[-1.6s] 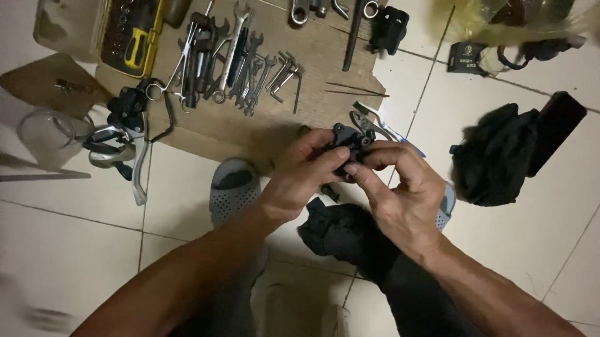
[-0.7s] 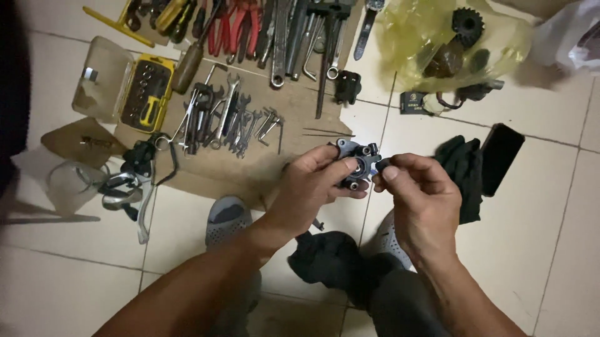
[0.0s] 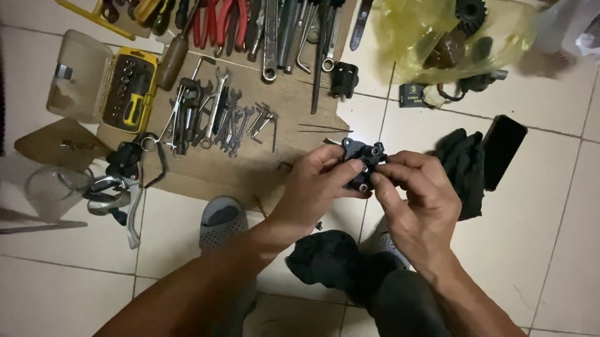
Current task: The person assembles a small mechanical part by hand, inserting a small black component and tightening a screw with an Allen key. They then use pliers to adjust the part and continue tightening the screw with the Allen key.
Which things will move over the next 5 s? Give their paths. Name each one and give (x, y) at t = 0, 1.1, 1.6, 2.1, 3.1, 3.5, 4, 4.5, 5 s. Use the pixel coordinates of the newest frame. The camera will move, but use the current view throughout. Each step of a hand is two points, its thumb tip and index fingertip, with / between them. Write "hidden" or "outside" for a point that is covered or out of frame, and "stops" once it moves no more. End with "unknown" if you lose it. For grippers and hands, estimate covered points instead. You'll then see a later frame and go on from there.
dark grey brake caliper body: (361, 163) (347, 164) (345, 170) (343, 167) (347, 158) (343, 160) (347, 160) (347, 160) (349, 164)
small black round cap: (371, 169) (355, 169) (352, 174) (356, 174) (372, 168) (372, 165) (368, 167) (369, 166) (412, 161)
left hand: (361, 162)/(359, 158) (344, 166)/(343, 157) (348, 179)/(345, 156) (342, 174)/(340, 154) (343, 170)/(344, 146) (346, 172)/(347, 147) (345, 172)/(346, 147) (345, 172)/(345, 146) (349, 177)/(350, 151)
right hand: (373, 176)/(378, 167) (359, 177)/(365, 163) (355, 182)/(359, 171) (354, 184)/(363, 168) (366, 182)/(381, 152) (372, 181)/(383, 154) (367, 181)/(378, 155) (365, 177)/(376, 153) (411, 176)/(423, 144)

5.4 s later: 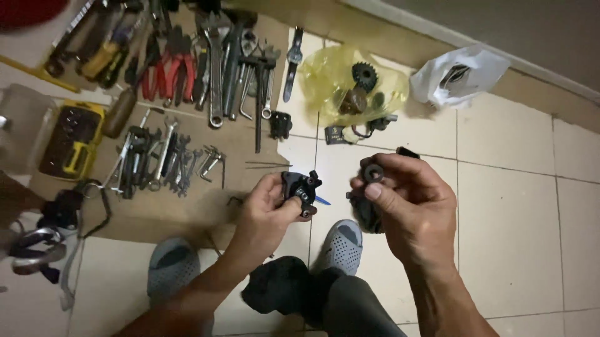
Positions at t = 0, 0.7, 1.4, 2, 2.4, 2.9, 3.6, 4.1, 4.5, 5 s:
dark grey brake caliper body: (300, 191) (304, 257) (313, 302) (336, 269) (340, 255) (345, 249) (347, 253) (350, 253) (357, 261) (372, 257)
small black round cap: (373, 173) (373, 266) (441, 309) outside outside (526, 329) (511, 310) (511, 305) (522, 320) (444, 326)
left hand: (300, 202)/(298, 179) (303, 277)/(302, 239) (304, 319)/(310, 299) (324, 281)/(328, 275) (330, 268)/(333, 256) (337, 263)/(338, 251) (337, 264)/(339, 256) (340, 265)/(344, 253) (349, 272)/(354, 260) (367, 277)/(370, 235)
right hand: (370, 190)/(383, 160) (395, 268)/(375, 251) (476, 332)/(434, 284) outside/(479, 320) outside outside/(508, 293) (536, 335)/(501, 287) outside/(497, 272) outside/(516, 292) outside/(484, 306)

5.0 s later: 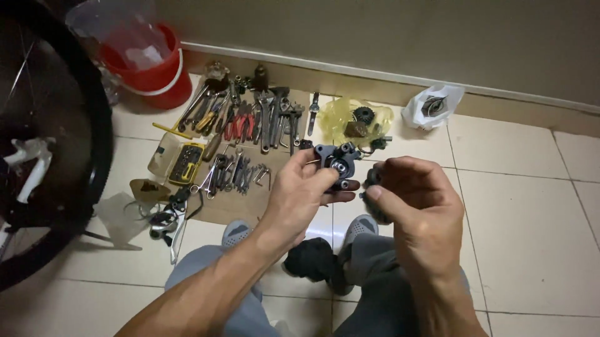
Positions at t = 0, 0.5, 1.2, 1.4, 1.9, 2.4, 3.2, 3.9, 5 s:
dark grey brake caliper body: (336, 166) (344, 170) (346, 173) (346, 173) (346, 177) (346, 177) (346, 180) (347, 182) (350, 184)
small black round cap: (373, 178) (356, 176) (358, 179) (357, 181) (357, 182) (358, 183) (355, 184) (357, 188) (357, 191)
left hand: (333, 172)/(334, 158) (344, 182)/(344, 162) (346, 184)/(345, 161) (344, 185)/(343, 163) (345, 187)/(345, 163) (346, 187)/(344, 163) (344, 190)/(342, 163) (346, 193)/(343, 167) (347, 193)/(346, 172)
right hand: (373, 195)/(391, 163) (360, 196)/(374, 164) (361, 195)/(369, 169) (361, 200)/(369, 172) (366, 198)/(369, 173) (366, 200)/(368, 175) (365, 200)/(365, 179) (370, 195)/(367, 182) (369, 208)/(369, 187)

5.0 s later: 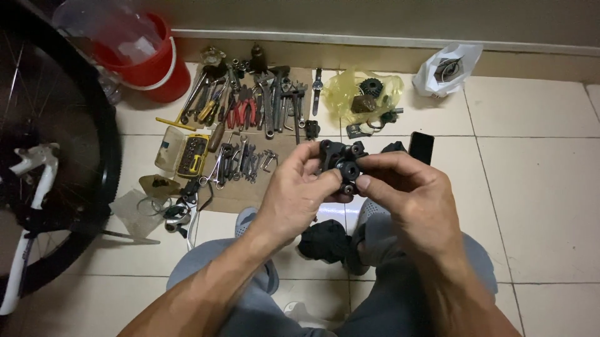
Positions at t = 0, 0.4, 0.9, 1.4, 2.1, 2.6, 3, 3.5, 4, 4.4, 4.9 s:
dark grey brake caliper body: (341, 164) (338, 164) (340, 167) (342, 169) (335, 171) (332, 173) (329, 178) (320, 171) (300, 158) (286, 159) (283, 156)
small black round cap: (349, 170) (347, 168) (349, 174) (348, 175) (340, 175) (337, 177) (333, 181) (324, 172) (301, 159) (284, 159) (283, 157)
left hand: (337, 175)/(337, 151) (336, 173)/(337, 153) (335, 177)/(335, 154) (331, 176)/(338, 158) (329, 177)/(332, 159) (326, 179)/(330, 164) (323, 183)/(328, 169) (314, 173)/(320, 160) (296, 163)/(302, 155) (283, 164)/(291, 155) (281, 163)/(285, 156)
right hand: (363, 188)/(361, 165) (359, 184)/(357, 162) (357, 191)/(356, 170) (355, 190)/(356, 175) (351, 187)/(347, 171) (350, 186)/(343, 171) (346, 188)/(339, 177) (341, 178)/(333, 171) (312, 164)/(307, 158) (291, 156)/(290, 158) (292, 160)/(287, 152)

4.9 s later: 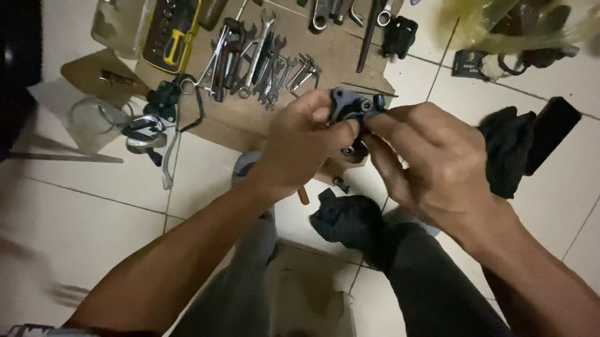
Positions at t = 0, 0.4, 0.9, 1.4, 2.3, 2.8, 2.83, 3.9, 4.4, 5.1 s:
dark grey brake caliper body: (354, 116) (325, 93) (322, 93) (312, 108) (325, 125) (325, 126) (325, 127) (325, 130) (328, 130) (330, 133)
small black round cap: (358, 122) (327, 98) (324, 98) (315, 112) (328, 130) (328, 129) (328, 129) (327, 132) (331, 133) hidden
black actuator lever arm: (341, 184) (341, 184) (332, 178) (342, 177) (338, 143) (338, 138) (338, 137) (358, 130) (356, 137) (339, 137)
left hand: (349, 131)/(356, 114) (320, 101)/(322, 88) (320, 103)/(325, 94) (309, 116)/(315, 108) (317, 128)/(323, 126) (317, 130)/(324, 128) (317, 129)/(324, 127) (317, 134)/(324, 129) (320, 134)/(327, 129) (325, 122)/(326, 127)
right hand: (375, 134)/(374, 119) (347, 177)/(343, 158) (331, 189)/(332, 170) (347, 181)/(348, 174) (351, 153)/(344, 143) (349, 147)/(343, 139) (350, 146)/(343, 138) (370, 136)/(359, 141) (366, 147)/(357, 136) (350, 139)/(346, 133)

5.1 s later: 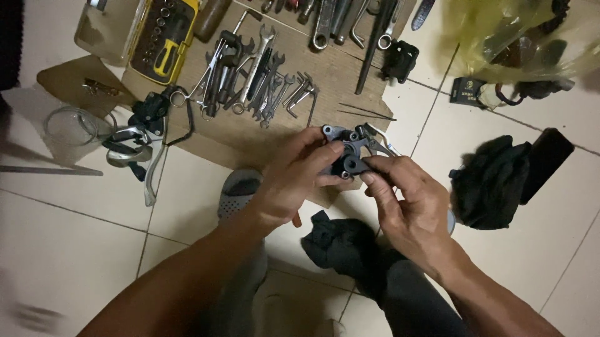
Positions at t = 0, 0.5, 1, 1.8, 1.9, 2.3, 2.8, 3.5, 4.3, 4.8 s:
dark grey brake caliper body: (344, 149) (346, 149) (350, 150) (350, 157) (349, 157) (343, 162) (339, 164) stops
black actuator lever arm: (354, 166) (358, 164) (364, 161) (361, 165) (360, 165) (356, 166) (353, 170) (354, 173) (349, 174) (347, 175)
left hand: (341, 141)/(340, 134) (344, 145)/(343, 140) (346, 149)/(346, 142) (345, 153)/(342, 148) (347, 150)/(341, 149) (341, 150)/(337, 148) (352, 163)/(339, 152) (355, 173)/(347, 157) (347, 169)/(343, 163) (338, 164)/(340, 156)
right hand: (368, 172)/(364, 164) (371, 171)/(368, 160) (373, 169)/(370, 157) (371, 172)/(369, 162) (372, 172)/(367, 163) (366, 175)/(366, 166) (358, 177)/(358, 172) (358, 175)/(353, 163) (354, 175)/(348, 160) (354, 178)/(350, 168)

